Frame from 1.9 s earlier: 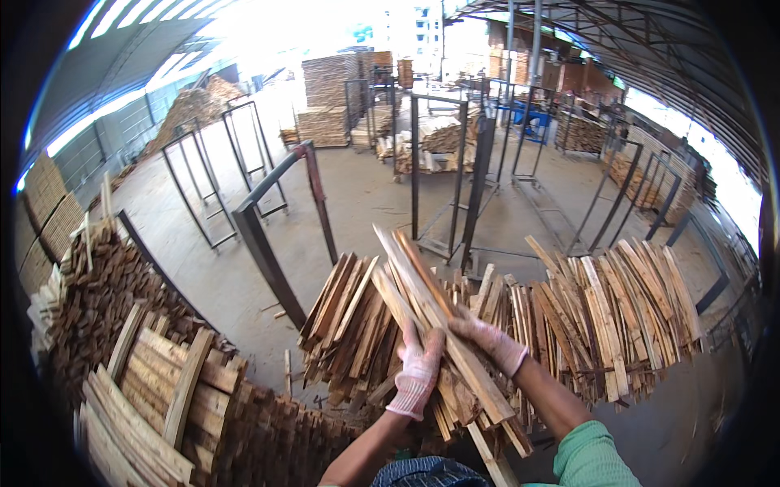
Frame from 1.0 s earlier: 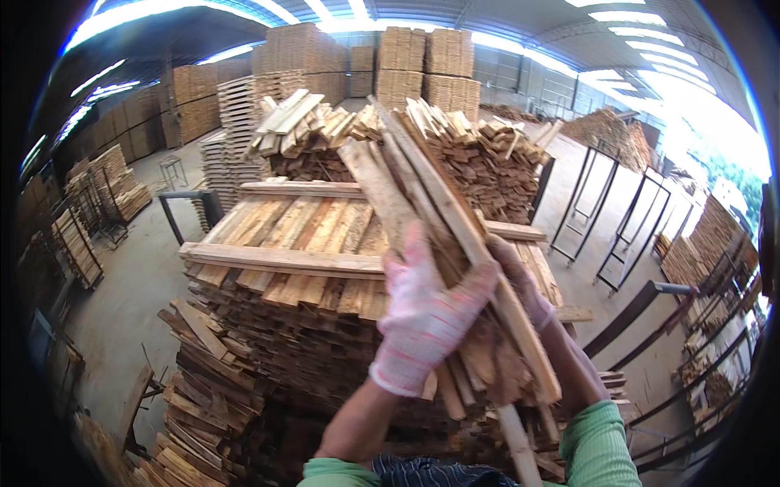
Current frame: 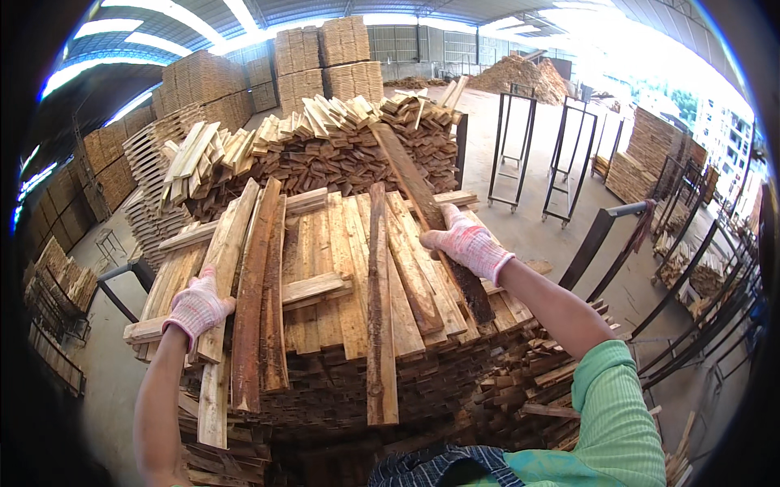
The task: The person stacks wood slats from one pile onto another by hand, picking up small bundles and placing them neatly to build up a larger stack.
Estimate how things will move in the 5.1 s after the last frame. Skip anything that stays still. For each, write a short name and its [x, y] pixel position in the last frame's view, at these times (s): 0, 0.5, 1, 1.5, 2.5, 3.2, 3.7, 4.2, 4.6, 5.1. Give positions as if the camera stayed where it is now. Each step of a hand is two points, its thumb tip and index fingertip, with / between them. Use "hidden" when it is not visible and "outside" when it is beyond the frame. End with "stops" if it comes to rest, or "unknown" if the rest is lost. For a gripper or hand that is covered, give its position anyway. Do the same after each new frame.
bundle of wood slats: [225, 286] [263, 242] [321, 256] [321, 256] [237, 298] hidden hidden hidden hidden hidden
dark bark-covered slat: [429, 219] [420, 252] [409, 249] [390, 245] stops
long orange-brown slat: [253, 292] [253, 292] [253, 292] [253, 292] [253, 292] [301, 313] [354, 297] [350, 285] stops
thin pale slat: hidden hidden hidden hidden [243, 320] [242, 323] [152, 270] [197, 266] [198, 274] [198, 274]
pinkish flat slat: hidden hidden hidden hidden [417, 265] [387, 259] stops
light tan slat: hidden hidden hidden hidden hidden [196, 298] [196, 298] [196, 298] [212, 286] [236, 276]
left hand: [232, 305]/[204, 268] [213, 254]/[211, 250] [448, 258]/[434, 236] [493, 236]/[456, 201] [239, 297]/[216, 284] [267, 410]/[229, 358] [165, 333]/[150, 305] [209, 293]/[199, 279] [225, 273]/[215, 258] [254, 266]/[241, 244]
right hand: [423, 239]/[440, 218] [407, 255]/[415, 243] [453, 185]/[440, 191] [469, 229]/[477, 211] [391, 249]/[406, 227] [303, 253]/[307, 231] [283, 238]/[293, 214] [300, 221]/[304, 206] [459, 228]/[464, 201] [429, 238]/[442, 219]

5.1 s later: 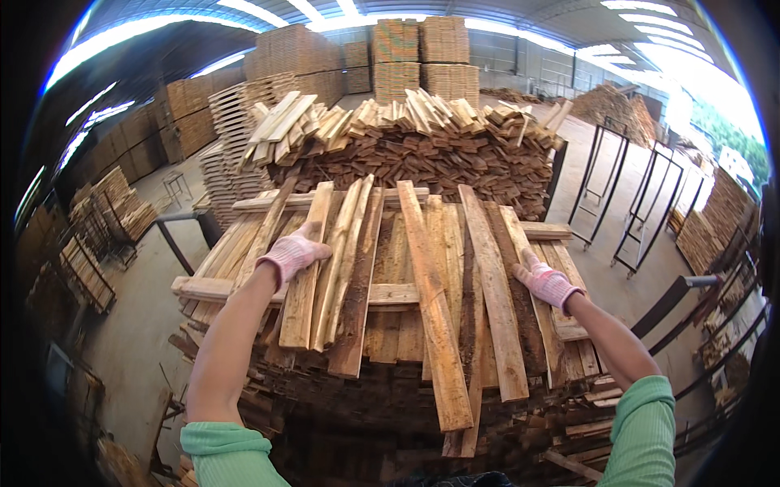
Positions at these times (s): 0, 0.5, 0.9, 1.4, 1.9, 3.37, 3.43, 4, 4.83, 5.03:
pair of pale slats: [341, 258] [327, 268] [335, 263] [409, 224] [633, 179] [595, 297] [586, 297] [562, 301] stops
light tan slat: [307, 262] [297, 265] [308, 264] [360, 219] [506, 138] [563, 295] stops
left hand: [326, 254]/[314, 226] [319, 255]/[311, 226] [327, 257]/[323, 225] [383, 189]/[358, 148] [502, 222]/[498, 194] [581, 298]/[566, 283] [586, 301]/[574, 287] [554, 321]/[544, 290] [553, 314]/[564, 293] [579, 333]/[587, 313]
right hand: [513, 267]/[526, 250] [336, 242]/[371, 226] [342, 242]/[347, 219] [390, 157]/[405, 141] [548, 213]/[578, 174] [574, 278]/[582, 262] [571, 272]/[574, 262] [574, 277]/[571, 271] outside outside

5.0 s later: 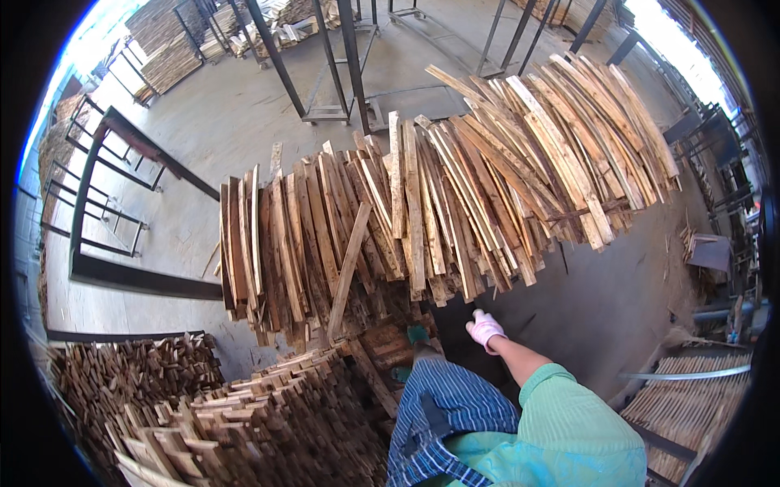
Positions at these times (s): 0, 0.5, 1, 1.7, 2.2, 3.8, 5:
small bunch of brown slats: hidden [453, 208] [474, 190] [447, 187] [204, 229] [136, 454] hidden
left hand: [181, 444]/[159, 429] [190, 390]/[171, 376] [193, 374]/[176, 361] [172, 466]/[154, 457] outside outside [135, 458]/[123, 445]
right hand: [468, 322]/[477, 313] [458, 278]/[474, 259] [473, 226]/[497, 196] [445, 240]/[462, 228] [320, 330]/[298, 287] [146, 469]/[126, 454] [410, 251]/[437, 234]

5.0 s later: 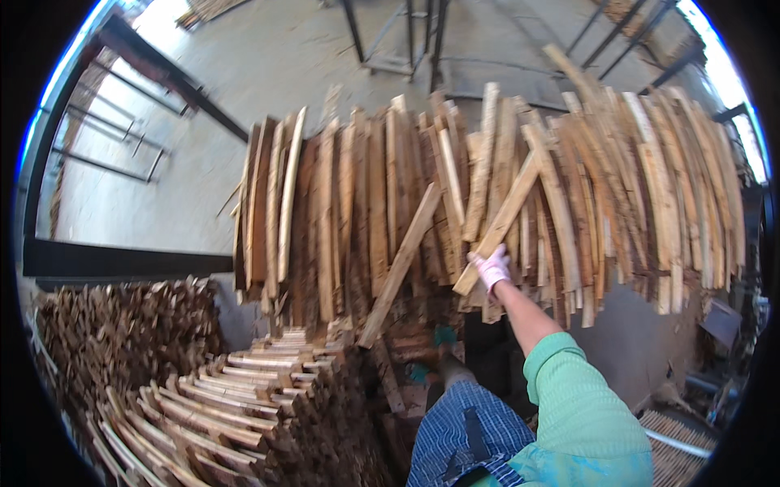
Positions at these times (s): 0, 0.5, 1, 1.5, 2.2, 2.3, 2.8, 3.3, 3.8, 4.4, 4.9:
yellowish flat slat: [502, 219] [483, 240] hidden hidden hidden hidden hidden hidden hidden hidden hidden
left hand: [123, 475]/[108, 455] [138, 486]/[122, 469] unknown
right hand: [472, 256]/[504, 242] [484, 289]/[500, 266] unknown

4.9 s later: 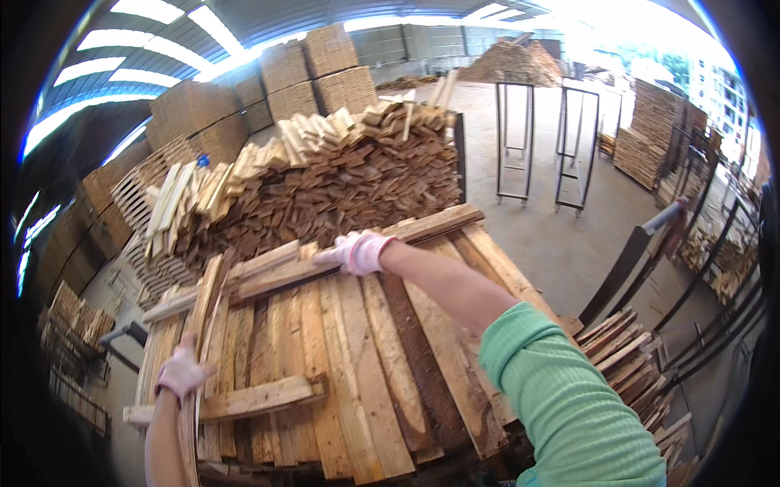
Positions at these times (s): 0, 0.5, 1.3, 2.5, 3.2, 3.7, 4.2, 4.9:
long orange-brown slat: [195, 341] [157, 370] [465, 482] outside [504, 369] [526, 363] hidden hidden
thin pale slat: [211, 341] [176, 363] [455, 468] outside [449, 370] [501, 344] hidden hidden
long bark-edged slat: [356, 258] [354, 250] [358, 239] [358, 239] [358, 239] [358, 239] hidden hidden
pinkish flat slat: [356, 250] [353, 241] [354, 230] [354, 230] [354, 230] [354, 230] hidden hidden
left hand: [213, 369]/[190, 336] [184, 364]/[152, 322] [433, 482]/[444, 466] [406, 471]/[415, 426] [420, 402]/[432, 361] [447, 383]/[465, 354] [581, 482]/[600, 468] outside
right hand: [350, 263]/[317, 257] [358, 257]/[334, 241] [465, 272]/[469, 242] [499, 463]/[426, 420] [550, 281]/[542, 272] [541, 286]/[538, 287] [581, 465]/[578, 466] unknown

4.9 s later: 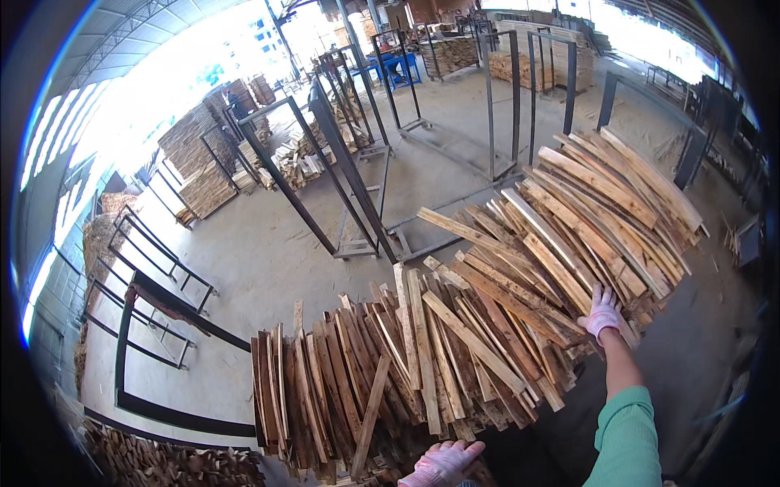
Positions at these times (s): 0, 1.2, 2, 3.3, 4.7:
bundle of wood slats: [563, 262] [580, 291] [569, 276] [553, 295] [477, 411]
left hand: [478, 465]/[480, 453] [587, 285]/[552, 296] [587, 283]/[552, 300] [554, 292]/[533, 303] [493, 452]/[522, 443]
right hand: [583, 322]/[600, 284] [628, 384]/[643, 356] [678, 386]/[695, 375] [567, 281]/[588, 279] [509, 429]/[519, 395]

